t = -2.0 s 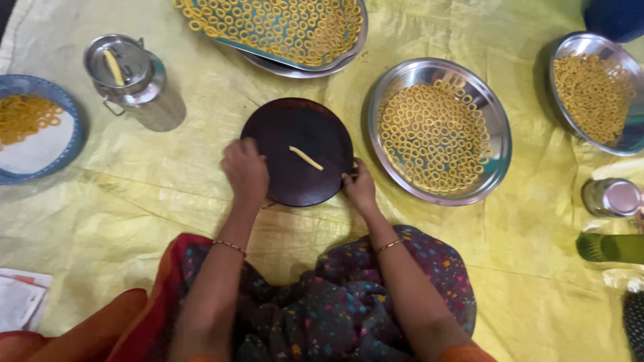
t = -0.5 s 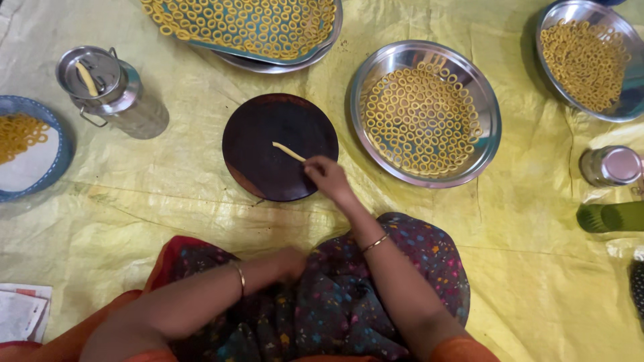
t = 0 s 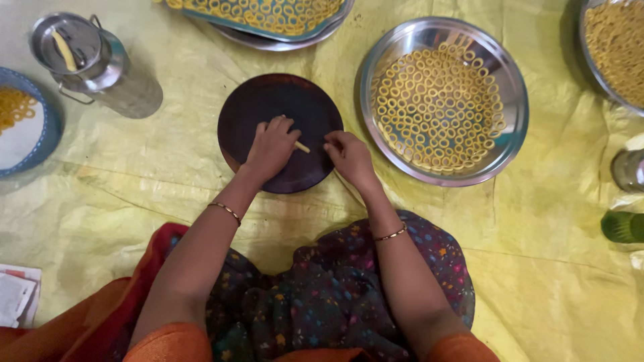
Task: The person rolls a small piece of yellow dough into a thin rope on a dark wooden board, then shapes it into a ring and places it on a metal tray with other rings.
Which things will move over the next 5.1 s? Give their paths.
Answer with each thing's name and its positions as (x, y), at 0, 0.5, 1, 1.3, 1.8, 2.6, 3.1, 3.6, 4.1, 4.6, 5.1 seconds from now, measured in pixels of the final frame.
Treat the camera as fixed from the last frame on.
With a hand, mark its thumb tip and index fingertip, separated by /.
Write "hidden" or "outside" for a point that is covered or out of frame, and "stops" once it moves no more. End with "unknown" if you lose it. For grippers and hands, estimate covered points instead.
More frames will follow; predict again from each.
yellow dough rope: (295, 143) (295, 142) (296, 138) (303, 142) hidden hidden (279, 173) (274, 152) (279, 163) (284, 165) (294, 143)
left hand: (297, 148)/(299, 134) (299, 144)/(290, 126) (309, 108)/(285, 81) (315, 120)/(297, 89) (324, 156)/(308, 121) (322, 133)/(308, 101) (332, 185)/(324, 148) (332, 135)/(321, 103) (333, 158)/(324, 125) (342, 175)/(340, 143) (336, 113)/(319, 84)
right hand: (327, 147)/(330, 138) (325, 151)/(327, 141) (328, 148)/(330, 139) (330, 146)/(332, 137) (326, 146)/(328, 137) (324, 150)/(325, 140) (326, 147)/(326, 137) (330, 144)/(334, 126) (327, 146)/(329, 127) (332, 143)/(345, 113) (339, 135)/(348, 112)

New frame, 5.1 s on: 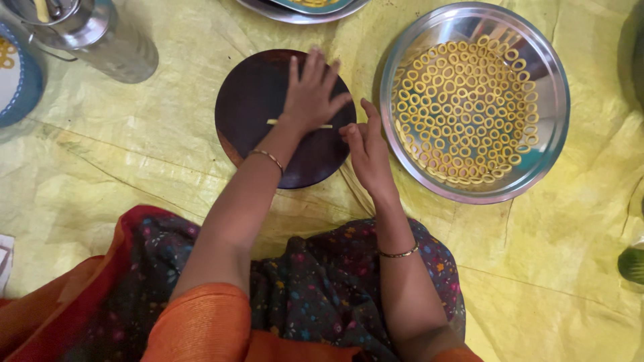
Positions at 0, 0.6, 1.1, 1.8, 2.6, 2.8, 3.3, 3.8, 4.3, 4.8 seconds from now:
yellow dough rope: (299, 124) (292, 150) (290, 126) (293, 117) (285, 125) (278, 133) (276, 131) (286, 144) (282, 94) (290, 135)
left hand: (350, 96)/(336, 59) (331, 168)/(327, 125) (327, 127)/(324, 86) (334, 97)/(318, 58) (344, 111)/(330, 70) (343, 132)/(334, 91) (341, 121)/(330, 78) (339, 153)/(333, 111) (337, 98)/(327, 59) (334, 175)/(317, 133)
right hand: (351, 126)/(366, 100) (349, 123)/(360, 99) (355, 121)/(366, 100) (345, 126)/(356, 100) (349, 123)/(357, 100) (351, 121)/(357, 99) (353, 115)/(358, 92) (353, 112)/(353, 94) (354, 113)/(351, 100) (356, 110)/(351, 99)

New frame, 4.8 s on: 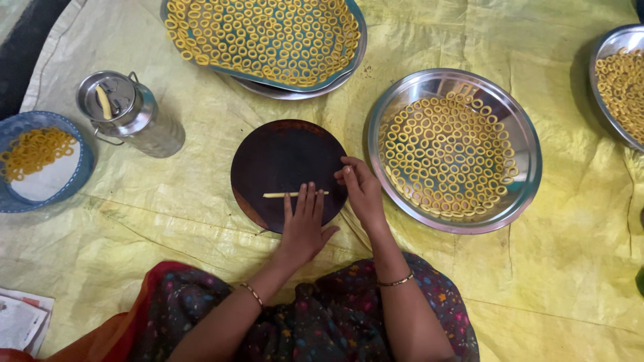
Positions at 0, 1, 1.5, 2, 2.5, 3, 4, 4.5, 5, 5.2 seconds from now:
yellow dough rope: (295, 194) (284, 200) (282, 172) (284, 188) (284, 187) (286, 174) (286, 175) (287, 192) (296, 181) (290, 179)
left hand: (337, 227)/(318, 191) (330, 232)/(314, 193) (317, 158)/(300, 128) (319, 201)/(302, 162) (318, 201)/(302, 163) (321, 160)/(298, 131) (343, 164)/(335, 133) (344, 215)/(347, 180) (305, 175)/(300, 153) (280, 187)/(278, 170)

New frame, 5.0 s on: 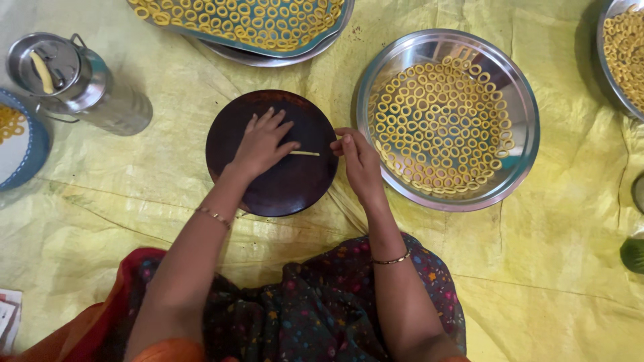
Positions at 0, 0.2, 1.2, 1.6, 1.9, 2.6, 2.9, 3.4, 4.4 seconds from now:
yellow dough rope: (286, 152) (279, 151) (310, 143) (282, 152) (282, 153) (286, 147) (285, 159) stops
left hand: (296, 146)/(289, 121) (268, 159)/(266, 140) (302, 143)/(300, 136) (266, 163)/(259, 145) (319, 173)/(298, 138) (298, 126)/(268, 95) (307, 158)/(287, 121) (305, 148)/(276, 113) (309, 154)/(282, 119)
right hand: (347, 135)/(337, 131) (345, 136)/(335, 132) (409, 125)/(387, 119) (377, 125)/(364, 122) (375, 124)/(364, 121) (374, 127)/(362, 125) (370, 129)/(359, 127) (362, 130)/(352, 128) (353, 131)/(342, 129)

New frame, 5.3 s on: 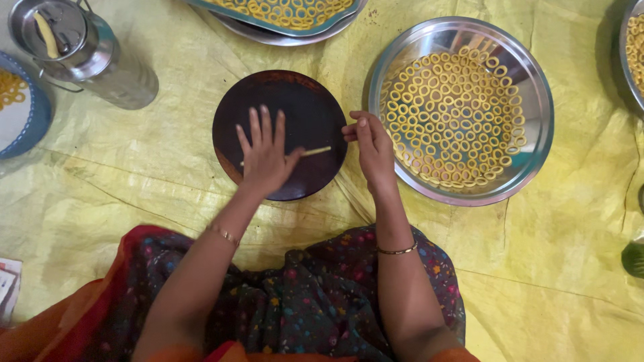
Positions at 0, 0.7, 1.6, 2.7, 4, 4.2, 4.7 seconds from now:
yellow dough rope: (286, 156) (282, 170) (281, 166) (279, 143) (289, 157) (288, 136) (295, 167)
left hand: (303, 152)/(277, 114) (292, 182)/(272, 142) (293, 175)/(275, 135) (295, 128)/(273, 91) (317, 167)/(306, 125) (310, 114)/(290, 79) (327, 185)/(318, 143)

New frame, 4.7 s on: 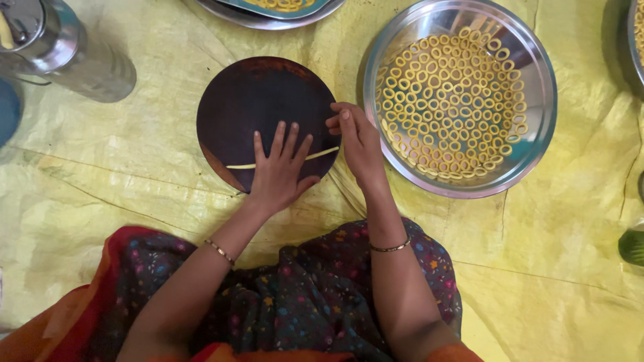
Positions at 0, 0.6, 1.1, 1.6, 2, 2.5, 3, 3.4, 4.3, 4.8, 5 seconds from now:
yellow dough rope: (284, 161) (280, 133) (281, 139) (282, 142) (284, 131) (285, 151) (281, 130) (285, 147) (284, 148) (281, 143) (282, 162)
left hand: (318, 179)/(308, 135) (336, 112)/(323, 73) (343, 126)/(329, 86) (359, 141)/(351, 109) (357, 118)/(348, 80) (354, 159)/(342, 119) (343, 103)/(329, 65) (343, 151)/(334, 111) (335, 148)/(320, 106) (315, 138)/(298, 96) (319, 178)/(300, 135)
right hand: (345, 111)/(334, 107) (358, 110)/(346, 105) (357, 112)/(344, 107) (370, 107)/(356, 101) (366, 108)/(353, 103) (365, 109)/(353, 102) (369, 108)/(356, 102) (361, 108)/(348, 103) (356, 109)/(344, 103) (354, 112)/(342, 107) (346, 112)/(334, 108)

